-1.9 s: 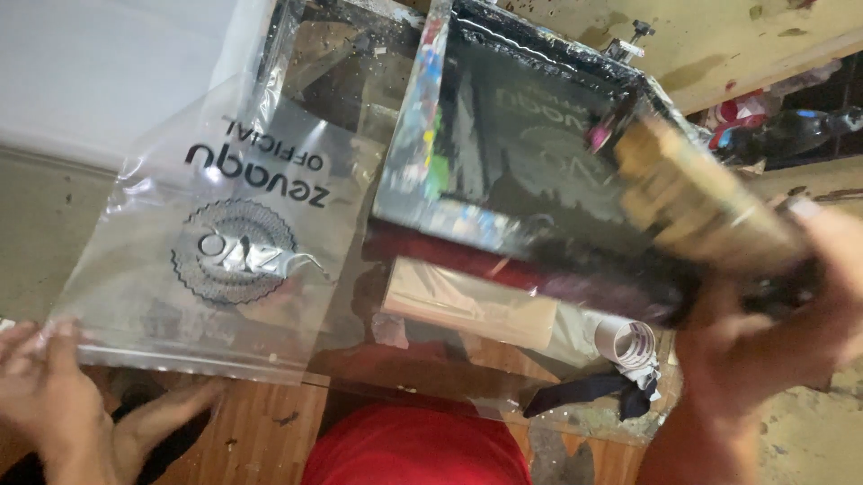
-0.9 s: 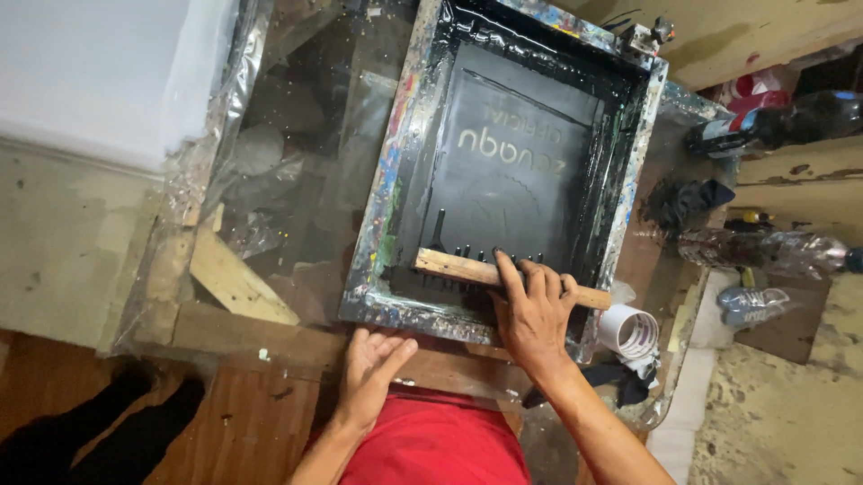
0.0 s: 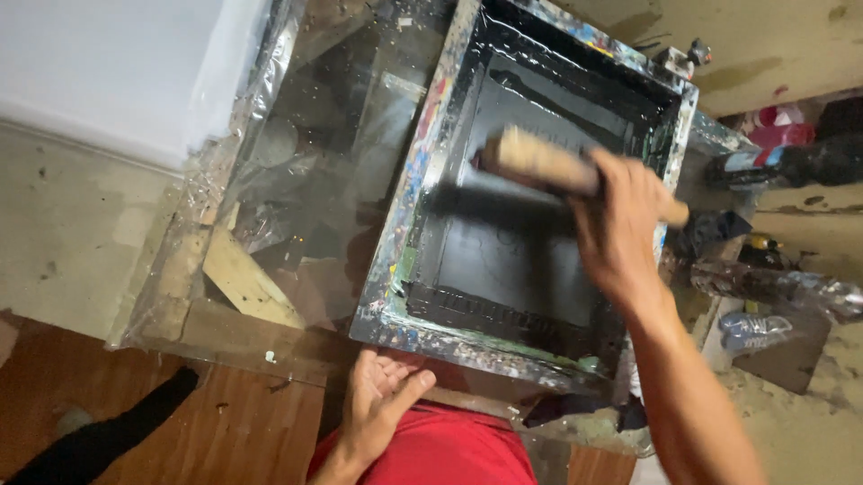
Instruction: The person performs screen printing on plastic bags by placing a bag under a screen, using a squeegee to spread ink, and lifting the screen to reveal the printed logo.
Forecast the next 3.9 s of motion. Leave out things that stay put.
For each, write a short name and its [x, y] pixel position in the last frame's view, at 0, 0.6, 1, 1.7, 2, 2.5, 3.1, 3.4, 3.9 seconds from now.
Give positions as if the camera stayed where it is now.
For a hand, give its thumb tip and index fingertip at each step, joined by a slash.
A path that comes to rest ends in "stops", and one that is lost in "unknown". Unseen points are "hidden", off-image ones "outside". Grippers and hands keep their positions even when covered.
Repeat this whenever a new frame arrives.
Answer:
paint-stained screen printing frame: [526, 199] [647, 197] [652, 191] [662, 181] [656, 180] [660, 188] [670, 199] [645, 204] [599, 241]
wooden squeegee: [580, 175] outside outside outside outside outside outside outside [648, 355]
clear plastic bag with logo: [576, 453] [576, 453] [548, 354] [537, 317] [529, 303] [532, 301] [525, 275] [350, 277] [261, 312]
left hand: [428, 379]/[394, 370] [431, 342]/[394, 290] [415, 303]/[412, 297] [427, 317]/[404, 289] [416, 305]/[414, 292] [434, 312]/[429, 307] [424, 317]/[427, 304] [210, 317]/[211, 307] [363, 393]/[313, 339]
right hand: [578, 205]/[591, 159] outside unknown

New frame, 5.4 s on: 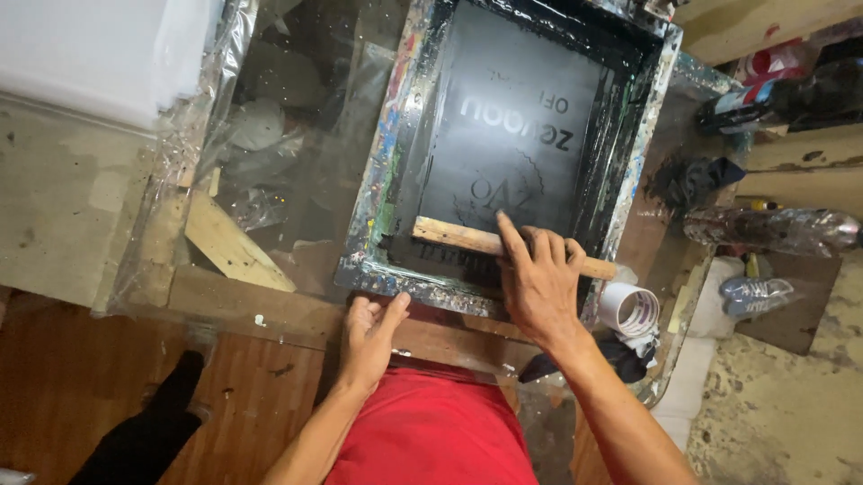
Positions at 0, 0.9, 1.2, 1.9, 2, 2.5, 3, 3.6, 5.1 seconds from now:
paint-stained screen printing frame: [510, 148] [502, 140] [503, 143] [625, 85] [647, 75] [636, 74] [574, 135] [514, 152] [512, 139]
wooden squeegee: [512, 248] [554, 29] [551, 200] outside outside outside [705, 195] [519, 250] [563, 195]
clear plastic bag with logo: hidden hidden hidden [497, 204] [496, 198] [469, 199] [249, 194] [264, 228] hidden
left hand: [405, 302]/[391, 300] [409, 304]/[367, 337] [422, 342]/[385, 331] [401, 262]/[390, 245] [400, 257]/[393, 247] [322, 250]/[319, 238] [228, 313]/[171, 288] [408, 307]/[381, 317] [427, 339]/[393, 332]
right hand: [502, 261]/[499, 221] [539, 71]/outside [576, 218]/[576, 181] unknown

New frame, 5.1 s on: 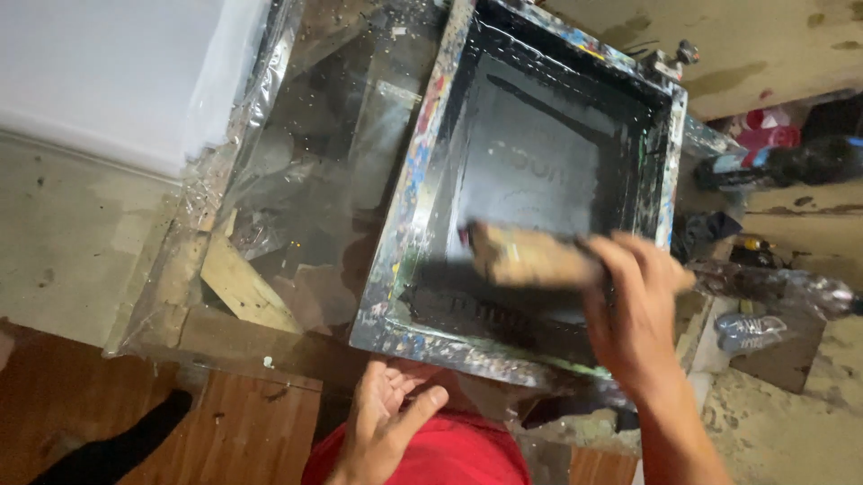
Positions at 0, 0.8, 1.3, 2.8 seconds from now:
paint-stained screen printing frame: [523, 199] [602, 172] [672, 147] [549, 214]
wooden squeegee: [573, 261] [775, 193] outside [601, 339]
clear plastic bag with logo: hidden [510, 254] [523, 264] [214, 256]
left hand: [436, 394]/[402, 384] [411, 306]/[405, 294] [438, 311]/[429, 298] [451, 411]/[423, 377]

